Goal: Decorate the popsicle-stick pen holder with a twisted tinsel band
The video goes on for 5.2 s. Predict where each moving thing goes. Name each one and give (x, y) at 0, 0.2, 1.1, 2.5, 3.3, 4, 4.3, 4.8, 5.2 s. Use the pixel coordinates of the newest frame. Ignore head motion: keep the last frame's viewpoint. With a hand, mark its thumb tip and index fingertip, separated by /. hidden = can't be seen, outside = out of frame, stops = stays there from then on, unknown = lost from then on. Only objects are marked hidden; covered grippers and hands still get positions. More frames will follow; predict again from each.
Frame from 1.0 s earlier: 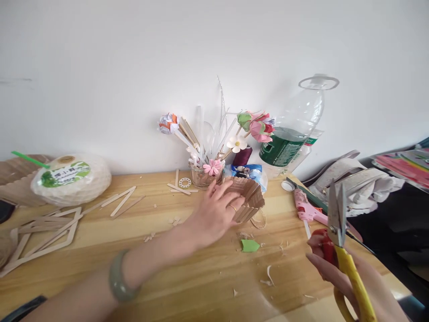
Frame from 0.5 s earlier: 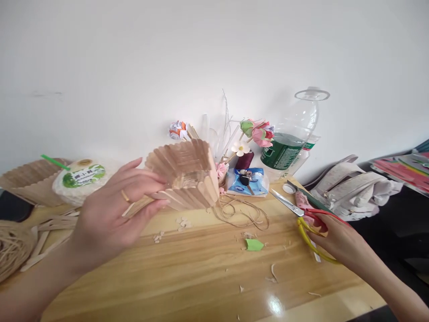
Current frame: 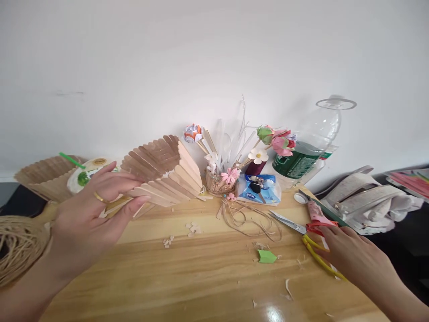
small plain popsicle-stick pen holder: (163, 172) (161, 169) (112, 159) (48, 134) (26, 130) (42, 135) (56, 138) (64, 142) (63, 142)
small white tape roll: (199, 188) (199, 188) (199, 188) (199, 188) (199, 188) (199, 188) (199, 188) (199, 191) (139, 220)
loose popsicle sticks: (139, 201) (139, 201) (139, 201) (139, 201) (128, 213) (94, 229) stops
left hand: (143, 194)/(143, 190) (143, 190)/(140, 187) (99, 174)/(93, 172) (45, 156)/(41, 152) (28, 153)/(20, 147) (40, 154)/(37, 151) (55, 156)/(50, 152) (61, 158)/(58, 155) (61, 159)/(56, 156)

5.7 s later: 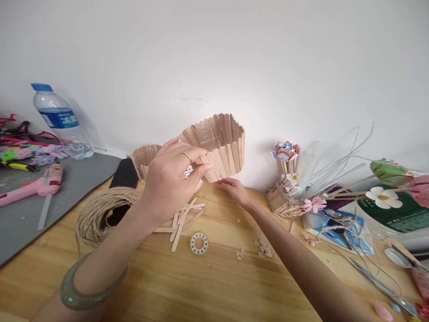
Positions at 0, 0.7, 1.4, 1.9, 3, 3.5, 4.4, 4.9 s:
small plain popsicle-stick pen holder: (216, 148) (217, 155) (236, 176) (286, 262) (270, 210) (257, 196) stops
length of jute twine: (359, 243) (359, 243) (359, 243) (359, 243) (363, 243) (355, 235) (316, 251) (318, 248)
left hand: (205, 161)/(211, 160) (209, 166)/(214, 164) (227, 189)/(234, 192) (280, 257)/(279, 253) (282, 233)/(255, 187) (260, 213)/(244, 181) (314, 260)/(315, 263) (310, 268)/(315, 253)
right hand: (216, 184)/(214, 179) (256, 199)/(249, 200) (257, 213)/(254, 213) (322, 283)/(292, 217) (331, 241)/(320, 229) (355, 239)/(340, 234) (305, 265)/(312, 271) (318, 261)/(317, 278)

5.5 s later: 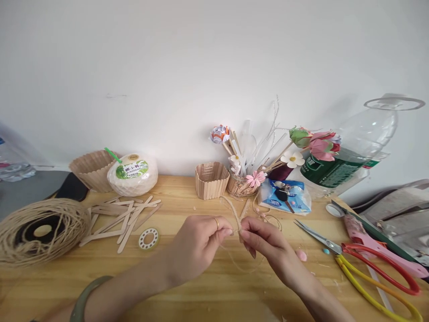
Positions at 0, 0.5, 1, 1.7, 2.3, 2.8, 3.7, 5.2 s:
length of jute twine: (239, 225) (243, 275) outside (222, 288) (214, 310) outside outside outside
left hand: (229, 228)/(233, 242) (243, 286)/(244, 308) outside (210, 297)/outside outside outside (145, 313)/outside outside
right hand: (238, 229)/(245, 246) (236, 295)/(247, 302) (283, 315)/outside (233, 302)/(235, 309) (213, 314)/outside outside unknown

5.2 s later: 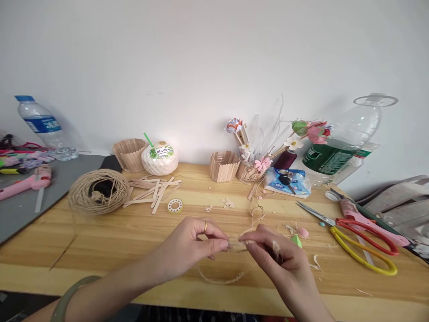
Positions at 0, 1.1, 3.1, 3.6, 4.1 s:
length of jute twine: (233, 246) (243, 251) (264, 211) (240, 230) (303, 241)
left hand: (229, 244)/(231, 251) (212, 210)/(207, 226) (206, 204)/(207, 212) (233, 230)/(229, 247) (228, 285)/(222, 279)
right hand: (245, 240)/(238, 247) (279, 245)/(284, 274) unknown

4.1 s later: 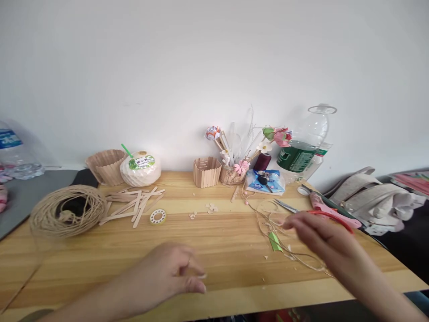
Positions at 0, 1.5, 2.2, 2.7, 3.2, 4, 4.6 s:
length of jute twine: (271, 234) (263, 251) (262, 247) stops
pink shell-shaped ornament: hidden (296, 218) (274, 178) hidden hidden hidden hidden
left hand: (207, 288)/(204, 283) (217, 241)/(213, 259) (214, 243)/(211, 260) (211, 243)/(209, 260) (212, 244)/(210, 261) (213, 244)/(208, 263) (217, 246)/(209, 263)
right hand: (285, 223)/(280, 230) (297, 214)/(294, 217) (272, 179)/(271, 179) (244, 199)/(243, 193) (244, 196)/(244, 192) (252, 196)/(247, 198) (266, 173)/(267, 170)

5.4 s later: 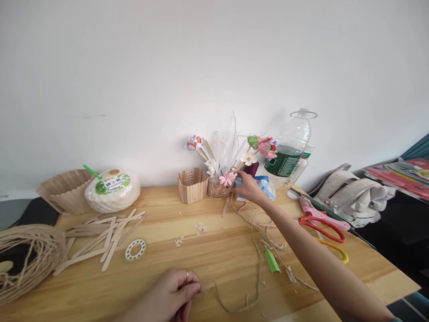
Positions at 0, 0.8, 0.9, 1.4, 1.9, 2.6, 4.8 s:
length of jute twine: (259, 268) (259, 255) (259, 253) (267, 271) stops
decorated stick basket with paper flowers: (221, 185) (220, 188) (220, 188) (235, 194) (236, 210) (237, 212) (217, 181)
left hand: (206, 281)/(199, 296) (199, 237)/(202, 244) (200, 231)/(203, 236) (222, 205)/(204, 172) (220, 203)/(209, 180) (229, 204)/(214, 180) (213, 178)/(203, 167)

